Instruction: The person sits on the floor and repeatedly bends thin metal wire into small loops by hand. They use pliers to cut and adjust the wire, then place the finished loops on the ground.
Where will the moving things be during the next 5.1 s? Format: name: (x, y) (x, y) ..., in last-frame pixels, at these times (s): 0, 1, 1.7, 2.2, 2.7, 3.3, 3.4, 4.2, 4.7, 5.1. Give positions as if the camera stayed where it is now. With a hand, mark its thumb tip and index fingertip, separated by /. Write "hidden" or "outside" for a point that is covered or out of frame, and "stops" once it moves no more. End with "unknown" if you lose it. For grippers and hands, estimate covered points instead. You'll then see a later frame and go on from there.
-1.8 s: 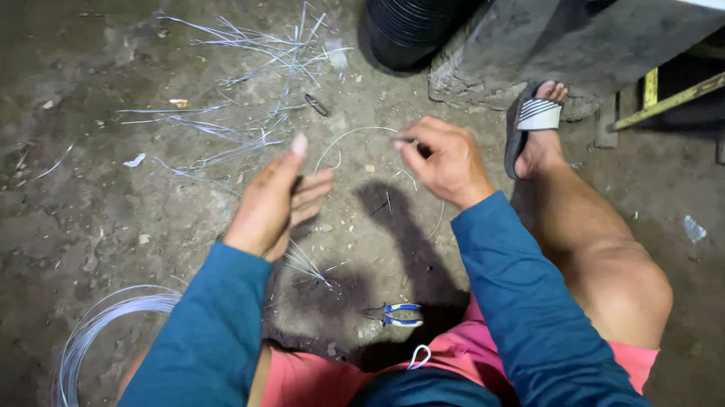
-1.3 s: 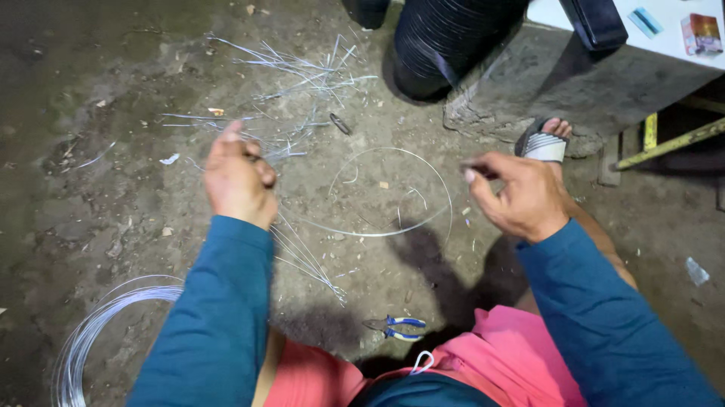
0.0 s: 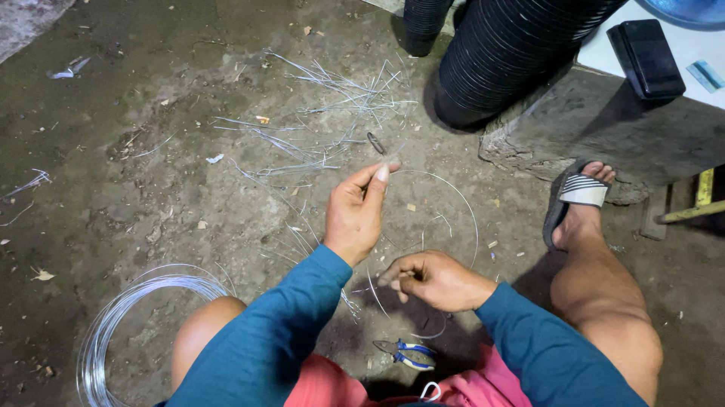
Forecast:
thin silver wire piece: (369, 271) (409, 237) (376, 229) (377, 211) (378, 210) (376, 181) (377, 181) (404, 240) (422, 237) (413, 216)
left hand: (385, 173)/(395, 168) (412, 203)/(417, 199) (369, 166)/(384, 165) (279, 143)/(296, 151) (281, 144)/(299, 152) (424, 227)/(417, 204) (427, 231)/(423, 211) (421, 223)/(422, 223) (418, 235)/(413, 237) (420, 237)/(414, 254)
right hand: (402, 286)/(387, 285) (432, 207)/(434, 181) (400, 239)/(401, 236) (455, 232)/(461, 223) (453, 233)/(456, 230) (443, 221)/(444, 225) (440, 227)/(440, 231) (436, 232)/(433, 241) (432, 240)/(432, 242) (434, 255)/(434, 243)

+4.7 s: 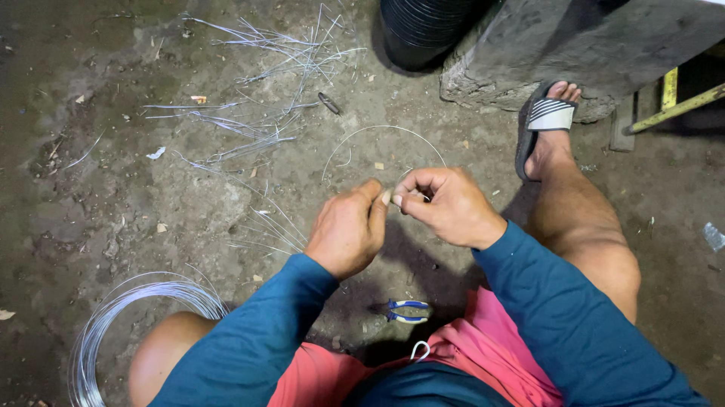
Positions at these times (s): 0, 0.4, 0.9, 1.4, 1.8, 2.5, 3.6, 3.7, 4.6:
thin silver wire piece: (387, 200) (371, 181) (394, 205) (360, 143) (398, 209) (386, 208) (392, 135) (338, 143) hidden
left hand: (382, 201)/(377, 203) (384, 201)/(381, 220) (384, 217)/(378, 227) (392, 213)/(387, 228) (392, 220)/(390, 223) (379, 221)/(374, 186) (300, 171)/(291, 168) (262, 173)/(259, 164) (289, 216)/(282, 167)
right hand: (399, 201)/(399, 203) (401, 220)/(398, 207) (407, 211)/(401, 213) (416, 227)/(410, 205) (409, 216)/(404, 219) (413, 222)/(415, 213) (542, 111)/(544, 130) (485, 131)/(483, 138) (453, 197)/(459, 201)

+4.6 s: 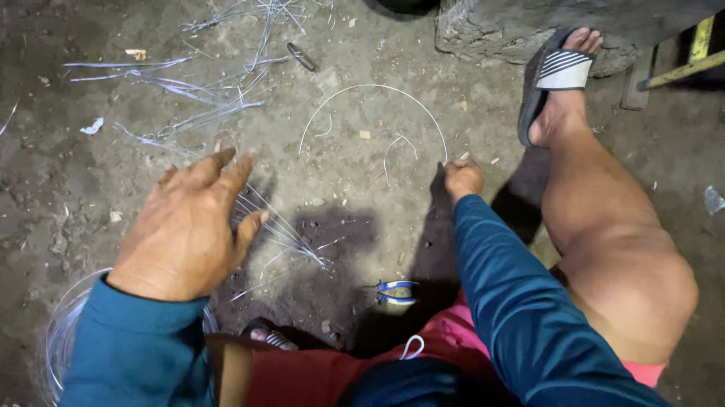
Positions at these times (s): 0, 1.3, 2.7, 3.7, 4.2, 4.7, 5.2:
thin silver wire piece: (410, 97) (338, 111) (395, 280) (332, 193) (358, 207) (327, 209) (300, 226)
left hand: (260, 216)/(245, 155) (290, 131)/(280, 124) (292, 110)/(309, 90) (314, 128)/(323, 112) (354, 147)/(358, 133) (306, 122)/(324, 111) (205, 125)/(234, 113)
right hand: (446, 161)/(452, 165) (409, 113)/(408, 106) (400, 137)/(384, 120) (358, 175)/(352, 152) (371, 160)/(363, 119) (340, 214)/(331, 198) (365, 205)/(368, 200)

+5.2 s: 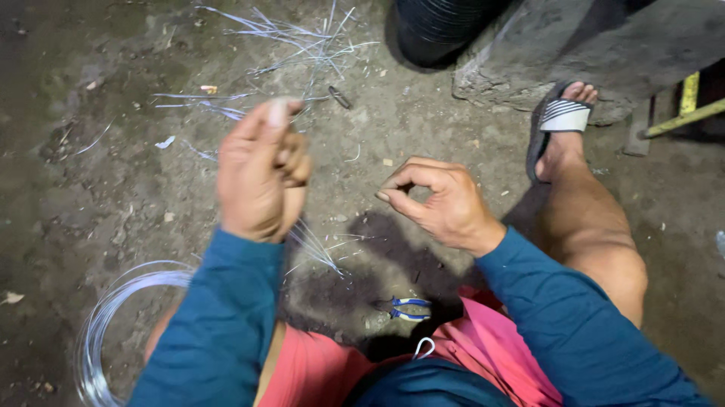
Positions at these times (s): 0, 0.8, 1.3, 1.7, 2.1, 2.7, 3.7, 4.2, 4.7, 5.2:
thin silver wire piece: (334, 198) (344, 176) (341, 175) (340, 138) (346, 139) (394, 187) (363, 123) (404, 197) (408, 210) (412, 198)
left hand: (275, 115)/(295, 109) (179, 121)/(206, 133) (185, 122)/(212, 134) (218, 109)/(210, 80) (394, 183)/(384, 164) (399, 179)/(401, 175) (397, 197)/(395, 206) (402, 194)/(394, 199) (404, 206)/(400, 223) (405, 202)/(402, 203)
right hand: (386, 195)/(388, 191) (443, 183)/(448, 175) (447, 182)/(449, 176) (437, 166)/(438, 167) (422, 170)/(422, 172) (419, 185)/(412, 186) (419, 209)/(421, 197) (425, 193)/(418, 202) (423, 223)/(421, 208) (426, 202)/(419, 202)

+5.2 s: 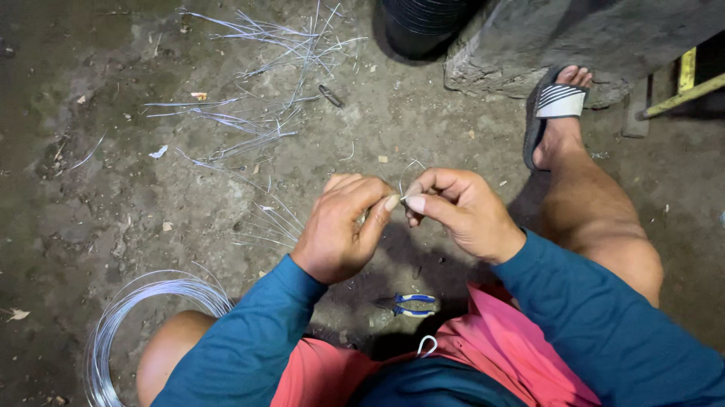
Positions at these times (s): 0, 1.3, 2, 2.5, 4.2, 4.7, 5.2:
thin silver wire piece: (400, 199) (398, 195) (507, 181) hidden hidden hidden (369, 232)
left hand: (392, 204)/(389, 205) (392, 203)/(392, 191) (395, 248)/(384, 245) (259, 300)/(235, 302) (491, 310)/(452, 286) (433, 245)/(412, 237) (352, 287)/(328, 268)
right hand: (415, 202)/(409, 203) (415, 196)/(421, 192) (662, 100)/(649, 116) unknown

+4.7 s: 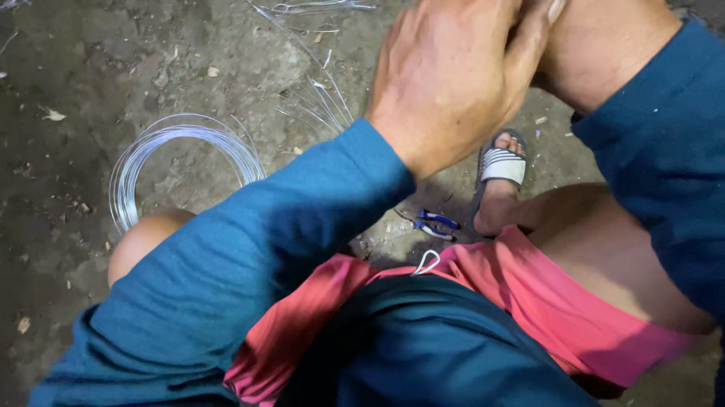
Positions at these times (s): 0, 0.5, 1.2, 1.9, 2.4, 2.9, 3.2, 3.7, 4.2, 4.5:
thin silver wire piece: hidden (459, 15) hidden hidden hidden hidden hidden outside outside outside
fan-shaped bundle of wires: (323, 107) (323, 107) (323, 107) (331, 128) (329, 130) (362, 83) (375, 94) stops
long curved wire strand: (181, 114) (181, 114) (181, 114) (181, 114) (181, 114) (181, 114) (181, 114) (144, 126) (159, 130) (166, 135)
left hand: (546, 16)/(515, 18) (437, 35)/(415, 11) (147, 51)/(96, 17) outside unknown
right hand: (499, 56)/(492, 34) (419, 53)/(420, 31) (352, 107)/(348, 54) (362, 179)/(363, 129) (378, 157)/(377, 146) (406, 105)/(418, 99) (332, 146)/(332, 144) (257, 135)/(263, 131) (253, 131)/(262, 128) (263, 125)/(267, 123)

